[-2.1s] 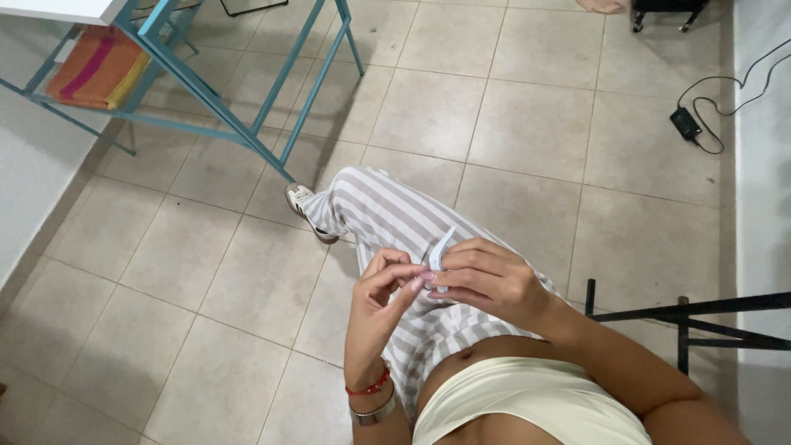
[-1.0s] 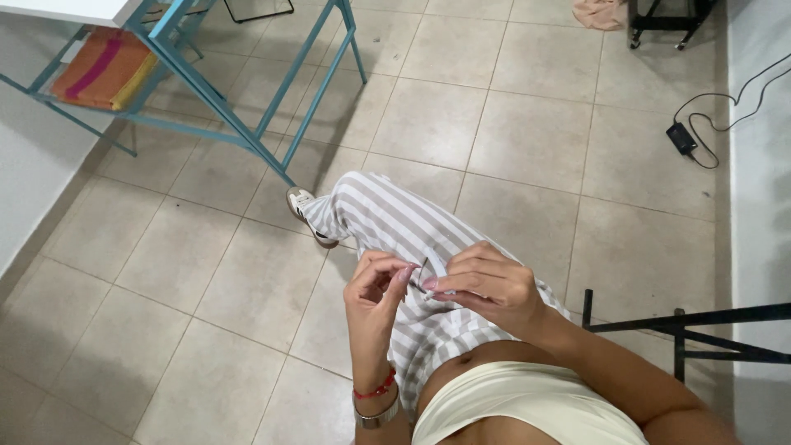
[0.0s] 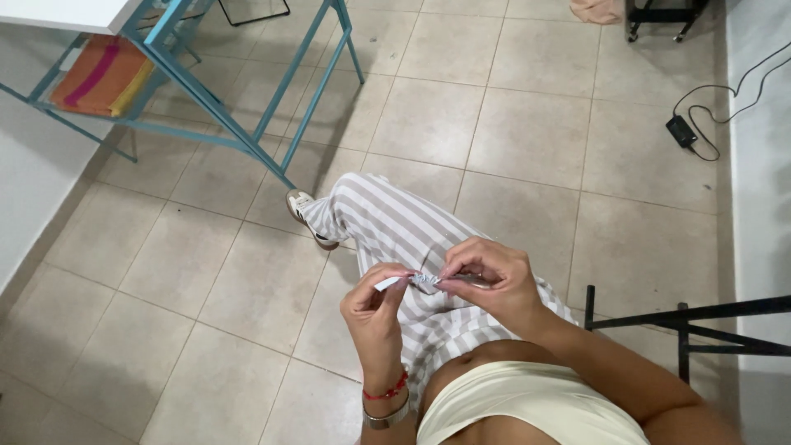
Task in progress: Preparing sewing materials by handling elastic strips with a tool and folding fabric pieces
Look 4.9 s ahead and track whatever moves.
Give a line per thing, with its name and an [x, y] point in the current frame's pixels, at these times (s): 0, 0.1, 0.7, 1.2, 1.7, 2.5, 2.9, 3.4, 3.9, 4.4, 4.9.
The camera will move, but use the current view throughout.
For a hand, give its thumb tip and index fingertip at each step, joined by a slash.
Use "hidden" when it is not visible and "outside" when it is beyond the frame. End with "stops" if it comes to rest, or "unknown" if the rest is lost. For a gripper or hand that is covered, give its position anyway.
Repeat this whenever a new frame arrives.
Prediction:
metal safety pin: hidden hidden hidden hidden hidden hidden hidden hidden hidden [411, 282] [364, 283]
left hand: [405, 274]/[410, 277] [386, 275]/[390, 272] [395, 282]/[400, 284] [368, 282]/[374, 288] [352, 279]/[359, 283] [427, 290]/[422, 300] [420, 281]/[425, 273] [433, 286]/[431, 288] [421, 281]/[421, 281] [402, 277]/[406, 281] [346, 281]/[355, 286]
right hand: [437, 288]/[444, 277] [443, 286]/[450, 275] [408, 297]/[424, 284] [452, 293]/[463, 285] [470, 304]/[476, 293] [424, 302]/[418, 293] [428, 301]/[435, 296] [434, 298]/[434, 287] [433, 296]/[436, 292] [441, 291]/[448, 276] [471, 287]/[475, 277]

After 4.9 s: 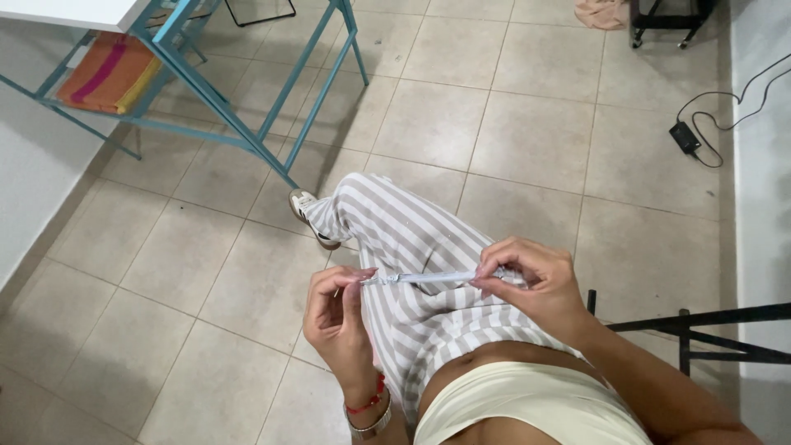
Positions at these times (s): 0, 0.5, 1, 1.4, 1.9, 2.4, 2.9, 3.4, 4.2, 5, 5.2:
light blue fabric strip: [429, 277] [436, 277] [434, 272] [430, 267] [419, 277] [426, 253] [458, 255] [484, 260] [494, 244] [387, 261] [392, 265]
metal safety pin: [368, 281] [367, 275] [325, 272] [296, 274] [393, 267] [410, 256] [474, 195] [547, 145] [547, 88] [350, 253] hidden
left hand: [350, 278]/[359, 283] [354, 273]/[361, 278] [308, 272]/[316, 274] [275, 277]/[286, 277] [385, 263]/[385, 267] [419, 261]/[421, 235] [454, 280]/[464, 284] [467, 287]/[479, 300] [456, 298]/[466, 287] [408, 262]/[409, 255] [406, 264]/[406, 258]
right hand: [475, 286]/[479, 276] [495, 291]/[499, 281] [525, 282]/[528, 274] [545, 270]/[550, 263] [427, 285]/[417, 242] [420, 255]/[412, 264] [472, 211]/[449, 215] [536, 167]/[517, 169] [535, 123]/[514, 130] [412, 280]/[418, 262] [411, 278]/[417, 266]

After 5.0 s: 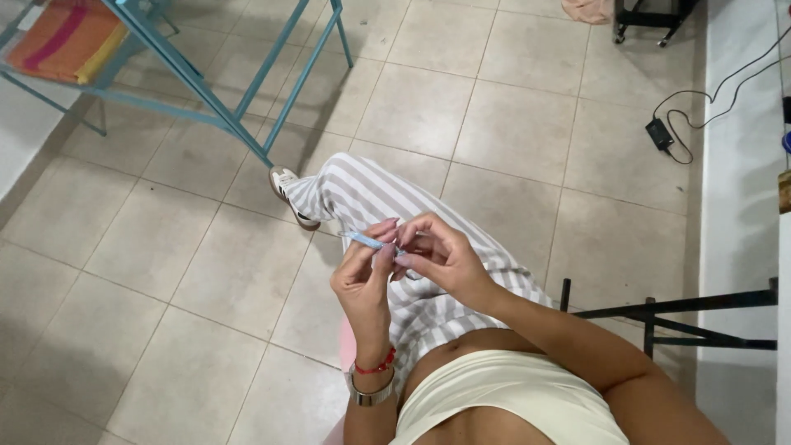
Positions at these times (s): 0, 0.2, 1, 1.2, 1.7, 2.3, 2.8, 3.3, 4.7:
light blue fabric strip: [374, 244] [380, 247] [387, 257] [389, 253] [419, 253] [397, 253] [358, 269] [391, 259] [402, 253]
metal safety pin: [336, 234] hidden hidden hidden hidden hidden [229, 295] hidden hidden
left hand: [396, 243]/[397, 237] [394, 246]/[395, 240] [342, 249]/[345, 241] [343, 245]/[347, 239] [419, 250]/[416, 250] [380, 246]/[384, 249] [382, 253]/[391, 256] [381, 251]/[392, 256] [400, 258]/[395, 245]
right hand: [399, 263]/[406, 245] [399, 261]/[405, 248] [431, 269]/[436, 260] [436, 267]/[438, 254] [431, 260]/[438, 245] [452, 268]/[461, 261] [443, 270]/[447, 250] [419, 275]/[432, 261] [453, 259]/[461, 250]

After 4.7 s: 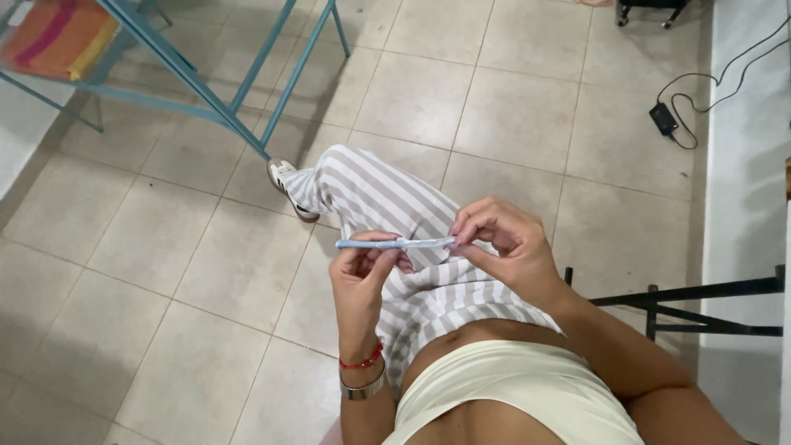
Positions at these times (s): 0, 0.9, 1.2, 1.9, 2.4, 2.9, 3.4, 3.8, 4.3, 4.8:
light blue fabric strip: [400, 244] [404, 256] [401, 258] [406, 259] [392, 266] [323, 264] [386, 266] [347, 277] [389, 261] [390, 256]
left hand: [398, 249]/[393, 236] [394, 254]/[391, 250] [369, 252]/[367, 249] [393, 255]/[388, 256] [358, 257]/[355, 259] [312, 260]/[313, 263] [374, 260]/[370, 262] [395, 266]/[393, 266] [329, 266]/[329, 265] [313, 269]/[318, 266]
right hand: [452, 249]/[459, 240] [453, 262]/[460, 258] [465, 264]/[472, 262] [423, 265]/[434, 262] [460, 278]/[466, 277] [474, 275]/[486, 265] [424, 276]/[422, 263] [402, 294]/[393, 245] [450, 265]/[453, 250] [475, 247]/[481, 238]

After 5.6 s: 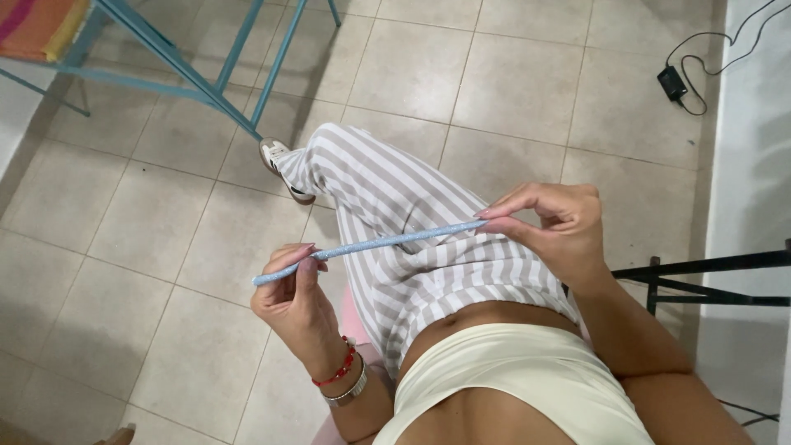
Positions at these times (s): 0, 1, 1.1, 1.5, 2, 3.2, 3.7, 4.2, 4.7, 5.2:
light blue fabric strip: [386, 241] [427, 245] [441, 255] [450, 249] [463, 247] [583, 189] [607, 195] [601, 201] [465, 285] [452, 280]
metal safety pin: hidden hidden hidden hidden hidden hidden hidden hidden [415, 256] [386, 249]
left hand: [308, 255]/[311, 251] [395, 281]/[401, 294] [415, 263]/[416, 244] [438, 258]/[444, 264] [452, 263]/[452, 263] [457, 279]/[460, 281] [423, 276]/[425, 279] [406, 265]/[423, 258] [414, 256]/[426, 234] [392, 250]/[399, 243]
right hand: [482, 228]/[488, 215] [473, 235]/[471, 230] [458, 244]/[458, 244] [469, 231]/[451, 226] [445, 262]/[445, 251] [696, 100]/[682, 101] outside [774, 113]/[756, 114] [428, 260]/[430, 273] [427, 274]/[420, 259]

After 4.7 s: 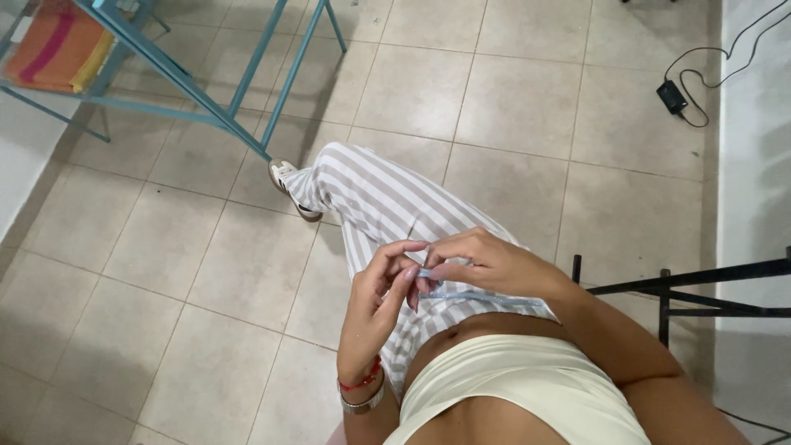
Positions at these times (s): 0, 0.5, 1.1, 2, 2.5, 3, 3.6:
light blue fabric strip: [465, 294] [452, 290] [444, 298] [425, 289] [430, 286] [432, 236] [357, 133]
metal safety pin: [415, 267] [387, 260] [420, 261] [406, 263] [415, 265] hidden hidden
left hand: [414, 266]/[426, 246] [393, 261]/[400, 255] [416, 258]/[416, 284] [391, 252]/[402, 267] [405, 245]/[412, 270] [389, 218]/[400, 242] [340, 144]/[345, 149]
right hand: [428, 270]/[431, 284] [428, 285]/[421, 270] [427, 267]/[424, 256] [424, 286]/[419, 269] [423, 268]/[419, 271] [424, 204]/[421, 202] [340, 139]/[345, 141]

